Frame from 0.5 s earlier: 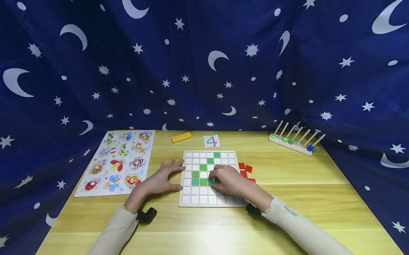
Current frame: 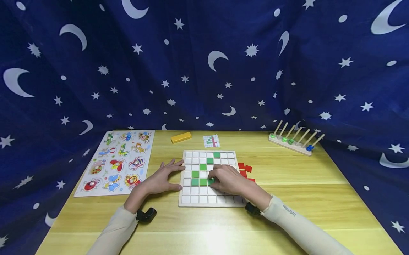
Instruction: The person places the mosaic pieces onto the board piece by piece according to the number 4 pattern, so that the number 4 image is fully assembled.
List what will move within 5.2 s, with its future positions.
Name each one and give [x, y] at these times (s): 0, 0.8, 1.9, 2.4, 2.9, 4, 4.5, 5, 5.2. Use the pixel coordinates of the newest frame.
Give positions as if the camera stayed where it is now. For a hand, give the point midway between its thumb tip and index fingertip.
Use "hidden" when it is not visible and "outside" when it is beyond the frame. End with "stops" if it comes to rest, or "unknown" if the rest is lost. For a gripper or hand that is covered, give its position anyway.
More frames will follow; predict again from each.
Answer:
red square mosaic tile: [249, 169] hidden [246, 163] [229, 161] [219, 160] stops
red square mosaic tile: [242, 166] [242, 166] [242, 166] hidden hidden [240, 164] [241, 164] [237, 161] [230, 162]
right hand: [215, 186] [245, 172] [252, 166] [235, 163] [224, 162] [242, 165] [247, 168] [241, 164] [234, 166]

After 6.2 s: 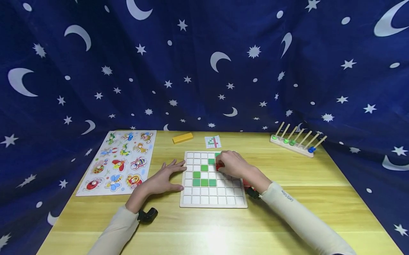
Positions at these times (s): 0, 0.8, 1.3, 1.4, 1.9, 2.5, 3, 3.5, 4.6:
red square mosaic tile: hidden [244, 174] [245, 173] [245, 172] [244, 168] [226, 173] [220, 175] stops
right hand: [225, 170] [250, 173] [251, 175] [252, 175] [249, 172] [231, 176] [226, 179] [237, 174] [253, 184]

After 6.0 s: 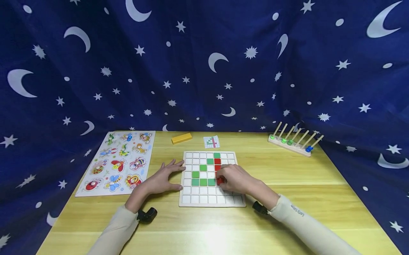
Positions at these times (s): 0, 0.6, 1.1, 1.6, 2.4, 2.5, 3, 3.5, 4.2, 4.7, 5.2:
red square mosaic tile: hidden hidden [246, 188] [248, 187] [228, 187] [226, 187] [220, 190] stops
red square mosaic tile: [253, 182] [253, 182] [253, 182] [253, 182] [253, 182] [253, 182] [253, 182] [253, 182] [255, 181] [255, 179] [240, 188]
right hand: [225, 185] [233, 183] [253, 190] [255, 192] [233, 191] [231, 191] [226, 195] [229, 193] [258, 186] [259, 183] [244, 192]

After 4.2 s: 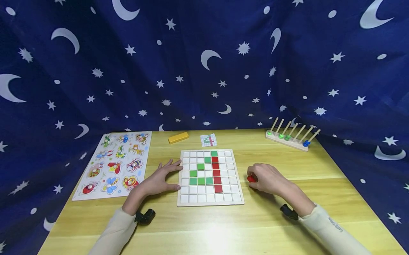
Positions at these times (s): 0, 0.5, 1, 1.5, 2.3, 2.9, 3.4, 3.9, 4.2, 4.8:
red square mosaic tile: [252, 178] [252, 177] [237, 186] [223, 191] [225, 193] [219, 196] stops
red square mosaic tile: hidden [255, 187] [255, 187] [255, 187] [255, 187] [255, 187] [256, 186] [257, 186] [256, 186] [235, 178]
right hand: [255, 183] [256, 180] [241, 190] [227, 196] [230, 196] [222, 201] [246, 189] [261, 192] [260, 190] [242, 180]

